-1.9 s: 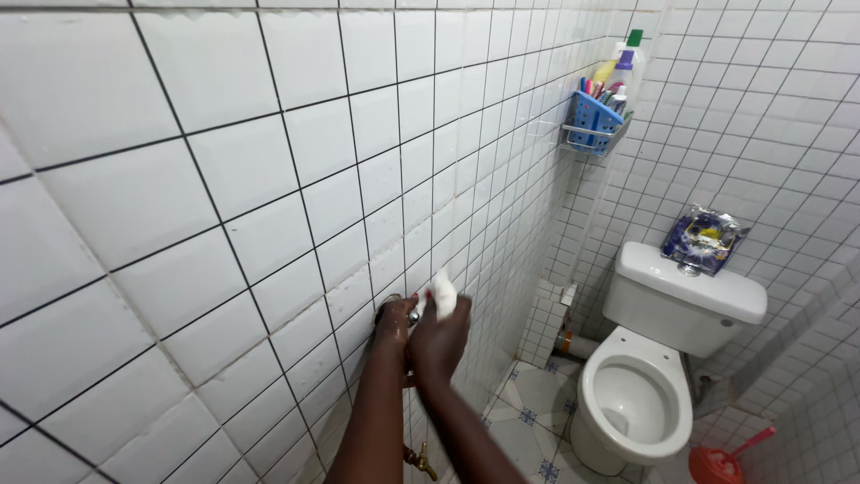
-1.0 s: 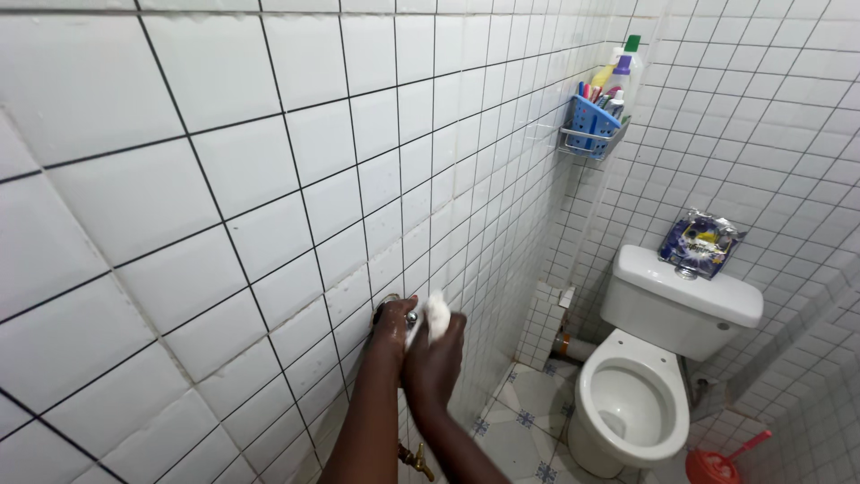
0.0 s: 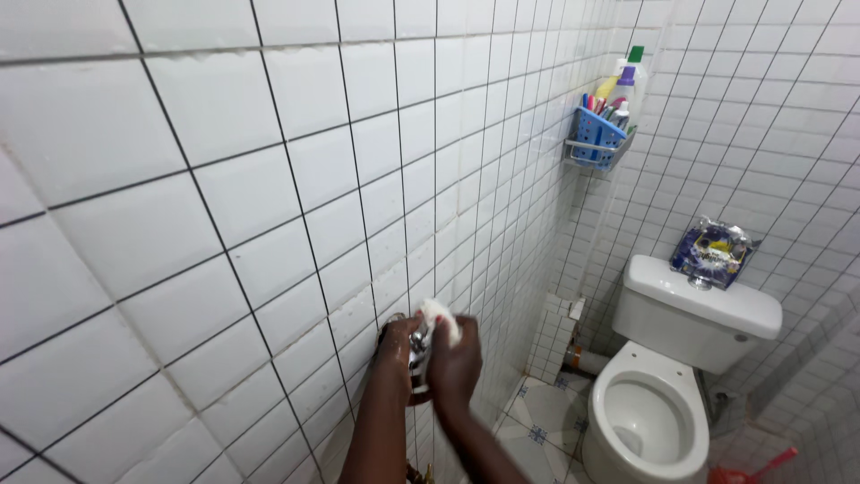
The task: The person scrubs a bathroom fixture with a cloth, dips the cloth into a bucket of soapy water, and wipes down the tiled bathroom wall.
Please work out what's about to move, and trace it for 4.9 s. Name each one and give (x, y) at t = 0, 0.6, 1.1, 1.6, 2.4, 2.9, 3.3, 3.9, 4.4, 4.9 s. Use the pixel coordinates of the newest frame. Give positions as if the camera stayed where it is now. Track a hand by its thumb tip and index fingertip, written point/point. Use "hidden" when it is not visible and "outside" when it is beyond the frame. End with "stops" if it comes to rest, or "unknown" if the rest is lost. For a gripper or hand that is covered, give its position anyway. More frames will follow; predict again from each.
white cloth: (438, 320) (463, 325) (410, 322) (407, 322) (406, 345) (399, 335) (471, 296) (418, 322) (426, 319) (453, 332)
left hand: (422, 317)/(418, 325) (419, 306)/(418, 318) (420, 307)/(422, 321) (415, 310)/(423, 326) (414, 310)/(427, 328) (410, 304)/(426, 329) (406, 301)/(425, 322) (412, 299)/(431, 323) (413, 306)/(428, 326) (413, 307)/(424, 321)
right hand: (442, 322)/(449, 323) (477, 314)/(481, 315) (418, 326)/(426, 317) (424, 304)/(430, 315) (417, 322)/(428, 329) (408, 323)/(417, 325) (489, 286)/(472, 276) (419, 288)/(427, 302) (426, 291)/(435, 296) (460, 308)/(456, 321)

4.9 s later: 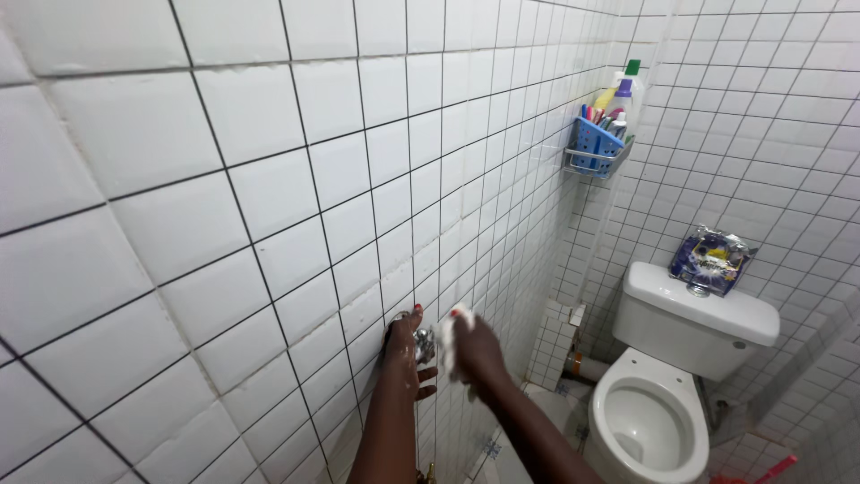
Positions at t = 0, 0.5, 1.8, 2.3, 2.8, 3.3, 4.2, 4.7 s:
white cloth: (453, 336) (428, 320) (430, 322) (441, 336) (447, 339) (510, 415) outside outside
left hand: (414, 312)/(425, 326) (410, 316)/(424, 330) (411, 316)/(425, 329) (426, 312)/(433, 321) (424, 320)/(428, 325) (435, 425)/(449, 421) outside outside
right hand: (460, 312)/(456, 326) (441, 305)/(427, 328) (443, 307)/(425, 323) (446, 331)/(453, 328) (451, 338)/(458, 337) (517, 388)/(500, 394) outside outside

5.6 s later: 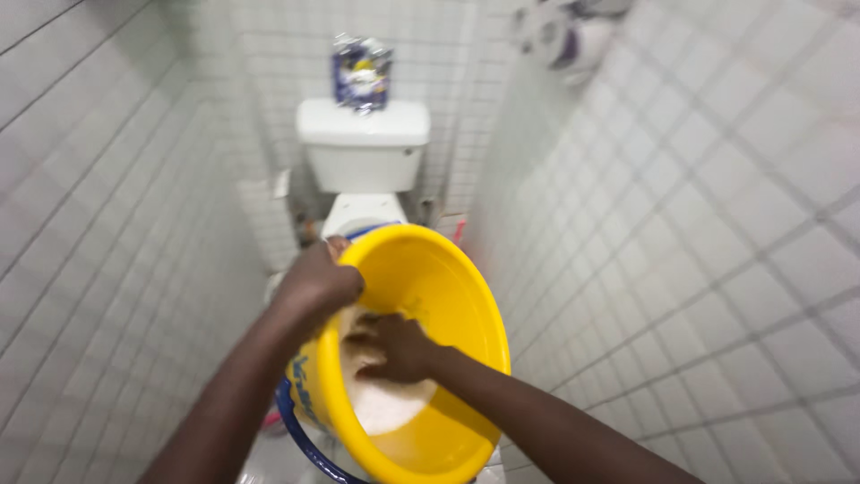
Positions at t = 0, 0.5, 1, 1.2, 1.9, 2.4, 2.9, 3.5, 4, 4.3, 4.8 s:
yellow bucket with blue handle: (406, 355) (494, 294) (548, 296) (574, 298) (584, 296) (568, 311) (552, 296) (550, 264) (538, 211) (519, 213) (551, 238)
left hand: (354, 287)/(352, 253) (437, 201)/(443, 189) (511, 212)/(517, 189) (530, 208)/(528, 189) (559, 204)/(548, 195) (546, 208)/(537, 203) (505, 213)/(498, 196) (511, 183)/(501, 173) (474, 164)/(468, 160) (474, 169)/(467, 164) (497, 177)/(492, 168)
right hand: (362, 377)/(349, 344) (428, 362)/(400, 329) outside (812, 160)/(824, 105) outside outside (732, 93)/(729, 44) outside (597, 152)/(619, 91) (634, 288)/(616, 249) (738, 53)/(750, 4)

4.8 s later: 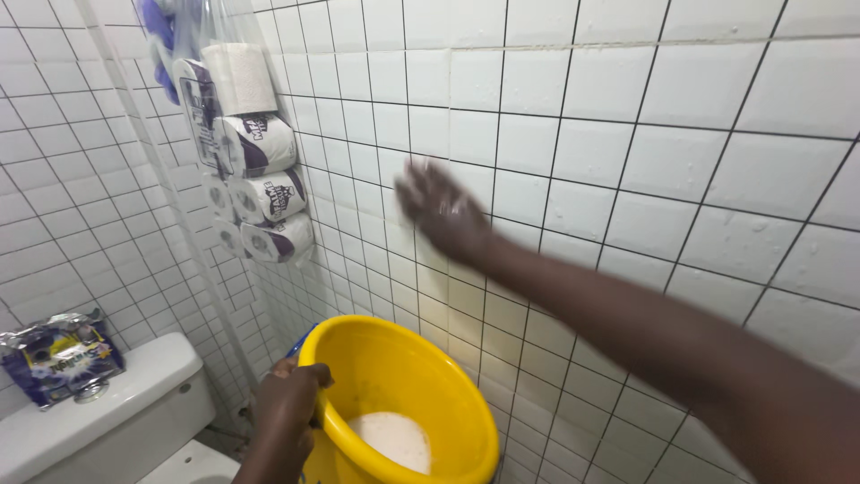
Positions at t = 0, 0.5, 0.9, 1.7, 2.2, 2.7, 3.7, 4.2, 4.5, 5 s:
white cloth: hidden (540, 258) hidden hidden (632, 256) (845, 371) outside (618, 365) (855, 157) (569, 306)
yellow bucket with blue handle: (394, 406) (391, 421) (393, 413) (449, 461) (480, 447) (444, 426) (488, 448) (485, 453) (474, 450) (456, 440)
left hand: (326, 373)/(318, 362) (331, 380)/(322, 361) (334, 376)/(317, 349) (380, 403)/(382, 370) (410, 405)/(413, 393) (367, 392)/(373, 376) (422, 383)/(420, 371) (420, 388)/(397, 360) (412, 389)/(395, 364) (397, 392)/(369, 373)
right hand: (419, 215)/(406, 189) (551, 253)/(519, 233) (436, 233)/(436, 235) outside (556, 258)/(551, 252) (697, 323)/(674, 309) (770, 151)/(758, 116) (585, 332)/(551, 318) (781, 113)/(791, 99) (544, 271)/(513, 257)

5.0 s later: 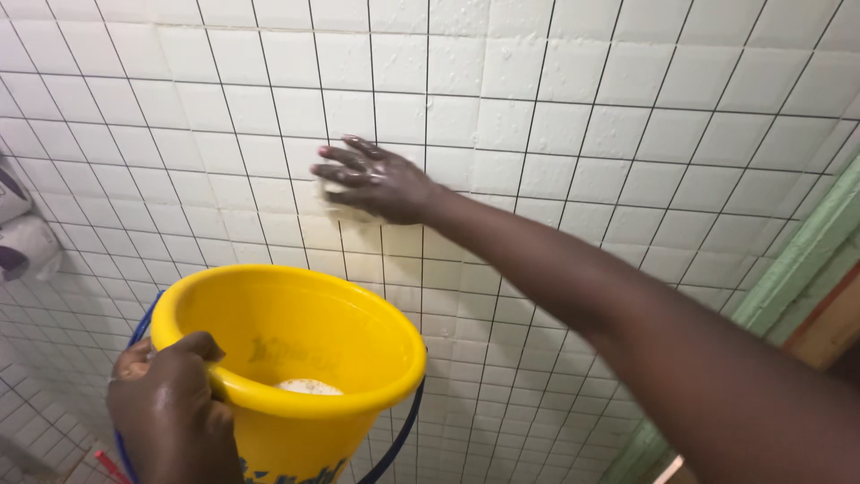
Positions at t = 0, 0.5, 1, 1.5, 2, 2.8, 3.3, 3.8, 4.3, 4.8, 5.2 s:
white cloth: (341, 202) (323, 38) (361, 289) outside outside outside outside outside outside outside outside
yellow bucket with blue handle: (288, 366) (269, 382) (296, 410) outside outside outside outside outside stops
left hand: (203, 340)/(170, 337) (187, 378)/(158, 366) (204, 414)/(188, 394) outside outside outside outside outside outside outside outside
right hand: (350, 198)/(315, 189) (339, 46)/(327, 14) (387, 297)/(377, 300) (301, 447)/(290, 439) outside outside outside outside outside outside outside

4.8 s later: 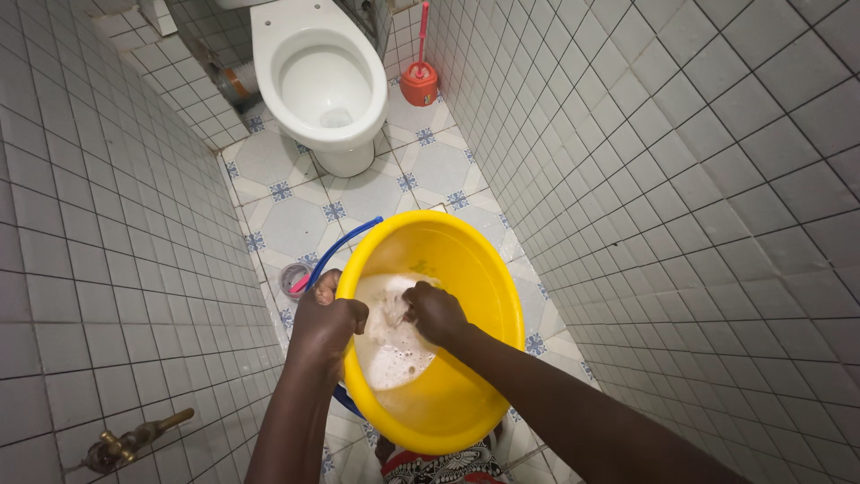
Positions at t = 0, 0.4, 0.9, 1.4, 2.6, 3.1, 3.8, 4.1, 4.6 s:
white cloth: (396, 315) (401, 309) (411, 342) (404, 332) (403, 299) (394, 335) (396, 316) (372, 321) (339, 344)
yellow bucket with blue handle: (429, 331) (429, 333) (431, 331) (434, 330) (440, 330) (424, 302) (373, 326) (342, 351) (319, 378)
left hand: (364, 321)/(359, 298) (363, 323)/(361, 299) (366, 321)/(362, 296) (366, 325)/(361, 299) (366, 320)/(366, 294) (361, 295)/(359, 281) (318, 379)/(314, 376) (293, 410)/(288, 407) (270, 426)/(263, 444)
right hand: (404, 315)/(406, 301) (416, 303)/(413, 293) (395, 350)/(399, 320) (416, 370)/(400, 346) (370, 313)/(367, 299) (367, 365)/(363, 358) (380, 340)/(359, 351) (358, 339)/(337, 349) (350, 361)/(327, 370)

